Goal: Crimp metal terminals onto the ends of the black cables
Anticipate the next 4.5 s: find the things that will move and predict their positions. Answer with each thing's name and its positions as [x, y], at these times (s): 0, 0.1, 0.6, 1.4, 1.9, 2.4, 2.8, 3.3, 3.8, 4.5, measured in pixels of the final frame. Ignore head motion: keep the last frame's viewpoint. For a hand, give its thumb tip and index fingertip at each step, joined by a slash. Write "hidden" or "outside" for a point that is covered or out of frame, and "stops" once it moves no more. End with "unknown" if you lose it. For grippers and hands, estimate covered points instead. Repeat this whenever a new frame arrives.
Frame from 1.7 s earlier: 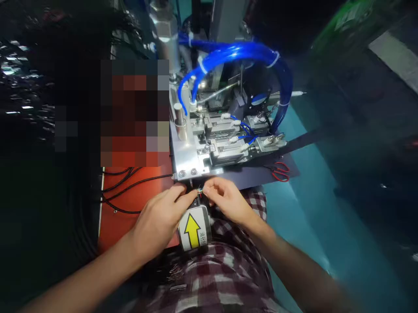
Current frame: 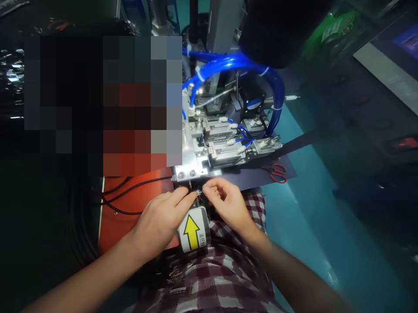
black cable: [128, 214] [128, 215] [126, 214] [123, 214] [124, 214] [123, 217] [123, 215] [128, 212] [111, 221] [125, 207]
left hand: [184, 204]/[196, 196] [184, 204]/[195, 196] [183, 203]/[194, 196] [182, 202]/[193, 198] [182, 203]/[193, 197] [183, 203]/[192, 196] [178, 212]/[191, 197] [180, 209]/[195, 194] [157, 228]/[164, 204] [161, 228]/[161, 201]
right hand: [206, 188]/[206, 191] [204, 190]/[204, 195] [204, 187]/[202, 191] [204, 192]/[205, 198] [204, 193]/[204, 200] [199, 187]/[203, 195] [200, 186]/[203, 195] [200, 185]/[203, 194] [200, 187]/[202, 195] [216, 185]/[211, 194]

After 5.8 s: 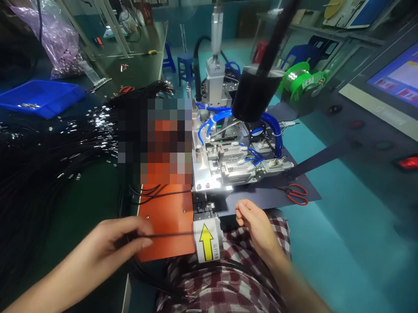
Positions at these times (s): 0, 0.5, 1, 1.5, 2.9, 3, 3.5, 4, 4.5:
right hand: [237, 203]/[237, 213] [228, 220]/[226, 222] [232, 209]/[229, 213] [222, 212]/[223, 215] [219, 215]/[221, 223] [221, 216]/[221, 222] [224, 213]/[225, 221] [219, 212]/[220, 217] [219, 213]/[221, 218]

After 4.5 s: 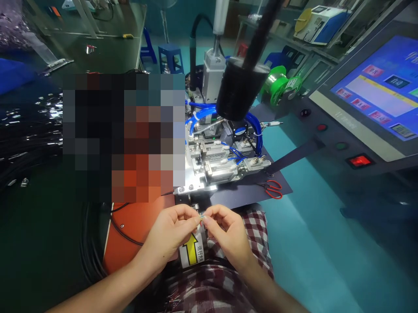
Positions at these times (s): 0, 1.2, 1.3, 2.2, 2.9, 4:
black cable: [131, 239] [130, 229] [130, 229] [131, 229] [131, 229] [132, 226]
left hand: [202, 218]/[200, 224] [185, 215]/[193, 209] stops
right hand: [203, 216]/[204, 222] [200, 203]/[203, 209] stops

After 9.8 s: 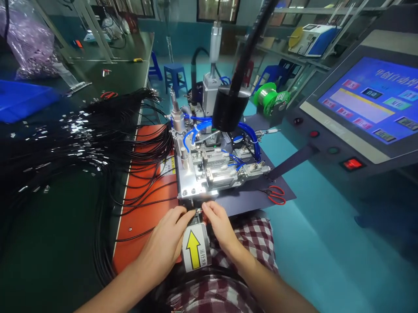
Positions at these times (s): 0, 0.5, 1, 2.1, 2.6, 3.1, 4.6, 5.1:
black cable: [137, 237] [141, 234] [142, 232] [146, 224] [152, 204] stops
black cable: hidden hidden hidden hidden hidden [139, 277] [133, 239] [132, 240]
left hand: [183, 226]/[195, 215] [187, 224]/[196, 213] [187, 223]/[197, 211] [161, 250]/[160, 221] [156, 227]/[163, 208] [144, 268]/[144, 280] [203, 221]/[198, 227] [202, 221]/[197, 228]
right hand: [202, 203]/[204, 215] [205, 204]/[205, 216] [203, 203]/[204, 213] [211, 200]/[207, 211] [222, 206]/[220, 216] [228, 208]/[227, 221] [214, 217]/[209, 225] [203, 223]/[205, 229]

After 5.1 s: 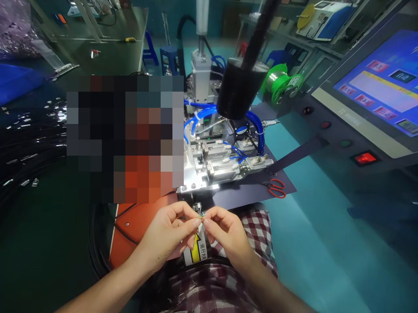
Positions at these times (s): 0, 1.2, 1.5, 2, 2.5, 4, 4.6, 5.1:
black cable: [127, 239] [129, 238] [130, 236] [131, 235] [133, 238] [133, 240] [135, 229] [136, 229]
left hand: [203, 218]/[197, 224] [202, 215]/[199, 221] [201, 213]/[198, 220] [202, 216]/[202, 223] [204, 218]/[200, 227] [197, 213]/[201, 213] [189, 209]/[195, 207] [185, 213]/[197, 206]
right hand: [203, 219]/[205, 225] [201, 222]/[202, 230] [205, 213]/[207, 219] [204, 214]/[207, 222] [205, 212]/[207, 219] [202, 208]/[205, 217] [204, 199]/[208, 208] [203, 200]/[206, 207]

